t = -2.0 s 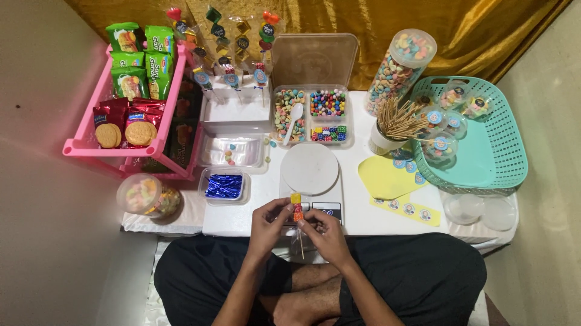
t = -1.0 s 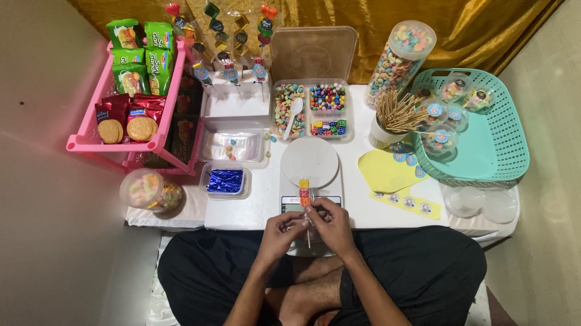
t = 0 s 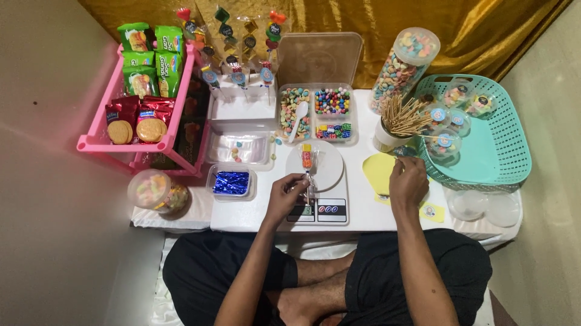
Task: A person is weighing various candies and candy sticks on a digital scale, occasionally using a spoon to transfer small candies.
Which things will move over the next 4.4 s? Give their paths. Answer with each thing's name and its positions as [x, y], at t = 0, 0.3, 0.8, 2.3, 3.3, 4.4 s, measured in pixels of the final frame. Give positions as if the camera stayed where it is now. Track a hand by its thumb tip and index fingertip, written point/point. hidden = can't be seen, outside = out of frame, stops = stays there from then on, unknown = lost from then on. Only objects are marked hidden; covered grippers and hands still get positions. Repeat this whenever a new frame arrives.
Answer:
wrapped candy stick: [307, 159] [317, 165] [326, 171] [329, 176] [328, 177] [324, 176]
round blue sticker: hidden hidden [342, 169] [332, 172] [331, 173] hidden
left hand: [308, 182]/[308, 177] [309, 187]/[311, 182] [314, 193]/[318, 190] stops
right hand: [399, 164]/[398, 160] [378, 166]/[378, 157] [344, 174]/[351, 159] [332, 178]/[335, 178] [334, 178]/[336, 173] [314, 189]/[320, 167]

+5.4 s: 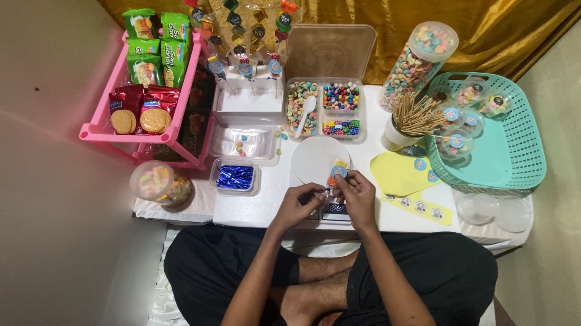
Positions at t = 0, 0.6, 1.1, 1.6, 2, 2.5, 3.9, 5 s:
wrapped candy stick: [336, 177] [328, 183] [326, 189] [327, 192] [326, 193] [318, 192] [323, 187] [311, 174]
round blue sticker: [339, 173] [329, 179] [327, 186] [327, 188] [326, 188] [319, 187] [323, 184] [312, 169]
left hand: [321, 197]/[324, 192] [325, 184]/[323, 181] [325, 192]/[322, 190] [326, 194]/[323, 194] [323, 194]/[320, 195] [315, 190]/[313, 192] [317, 201]/[317, 196] [312, 193]/[312, 194]
right hand: [337, 177]/[337, 176] [328, 184]/[327, 181] [333, 182]/[327, 187] [326, 184]/[325, 189] [326, 185]/[325, 192] [324, 191]/[320, 190] [324, 191]/[323, 184] [313, 203]/[312, 194]

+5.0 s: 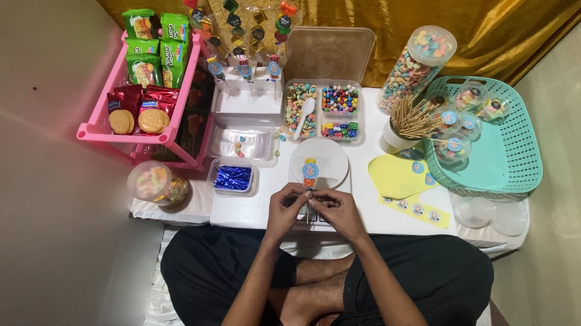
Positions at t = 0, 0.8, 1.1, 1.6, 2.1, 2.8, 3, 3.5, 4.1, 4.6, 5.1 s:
wrapped candy stick: [310, 175] [319, 172] [330, 167] [322, 139] [274, 71] [257, 71] [259, 70] [259, 75] [261, 74] [260, 75] [256, 76]
round blue sticker: [310, 170] [319, 167] [330, 164] [323, 135] [274, 68] [256, 70] [259, 68] [259, 74] [260, 72] [260, 74] [256, 75]
left hand: [311, 194]/[311, 195] [296, 187]/[298, 189] [283, 191]/[277, 202] stops
right hand: [311, 204]/[311, 195] [315, 199]/[314, 195] [321, 194]/[322, 190] [309, 163]/[314, 159] [269, 96]/[273, 95] [259, 91]/[258, 89] [260, 91]/[258, 86] [262, 94]/[259, 92] [264, 95]/[262, 94] [262, 97]/[261, 96] [293, 134]/[291, 131]

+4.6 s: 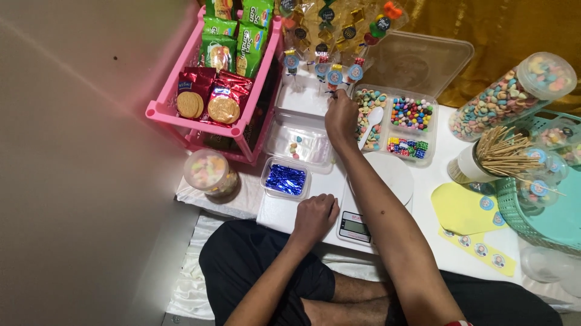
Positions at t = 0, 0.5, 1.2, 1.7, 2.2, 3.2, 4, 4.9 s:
right hand: [332, 101]/[331, 100] [365, 149]/[363, 145] [452, 217]/[451, 214] [450, 219]/[448, 215] [424, 220]/[422, 219] [424, 216]/[421, 213] [422, 216]/[421, 210] [524, 254]/outside

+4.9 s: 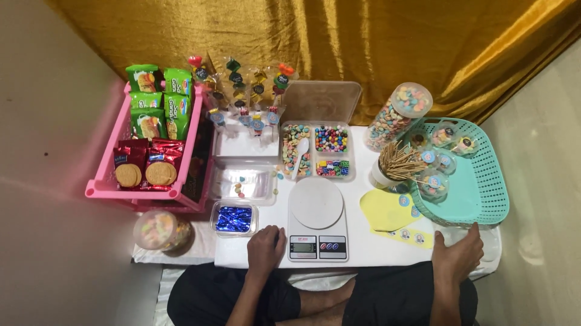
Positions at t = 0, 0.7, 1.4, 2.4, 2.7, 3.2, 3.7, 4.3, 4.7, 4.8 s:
small clear plastic cup with lid: [454, 236] [483, 261] [325, 238] [311, 213] stops
white plastic spoon: [300, 153] [300, 153] [300, 153] [302, 153] [307, 144] [338, 137] [334, 145] [342, 146] [340, 169] [338, 187]
spoonful of colorful round candies: hidden hidden hidden hidden hidden hidden hidden [336, 141] [329, 163] [327, 182]
left hand: [280, 231]/[276, 237] [279, 233]/[275, 240] [327, 259]/[318, 226] [316, 225]/[301, 202] stops
right hand: [439, 237]/[475, 227] [472, 256]/[495, 245] [340, 244]/[329, 228] [294, 169]/[304, 166] [310, 165]/[315, 156] [343, 153]/[343, 148] [340, 153]/[340, 151] [351, 154]/[348, 151] [350, 179]/[345, 173] [353, 199]/[347, 192]

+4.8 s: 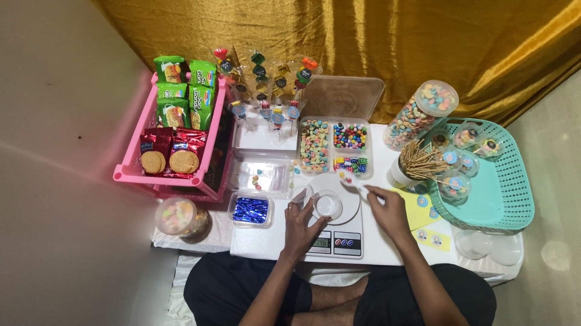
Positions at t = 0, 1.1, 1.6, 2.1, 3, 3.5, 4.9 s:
white plastic spoon: [355, 184] [369, 151] [354, 144] [356, 145] [346, 202] [351, 195] [359, 145]
spoonful of colorful round candies: [345, 177] [322, 206] [322, 206] [322, 206] [322, 206] hidden hidden
spoonful of colorful round candies: hidden hidden hidden [349, 140] [336, 194] [324, 206] [324, 206]
right hand: [371, 196]/[365, 189] [380, 162]/[375, 155] [361, 152]/[358, 150] [365, 150]/[362, 148] [363, 215]/[356, 206] [367, 212]/[362, 198] [366, 153]/[360, 147]

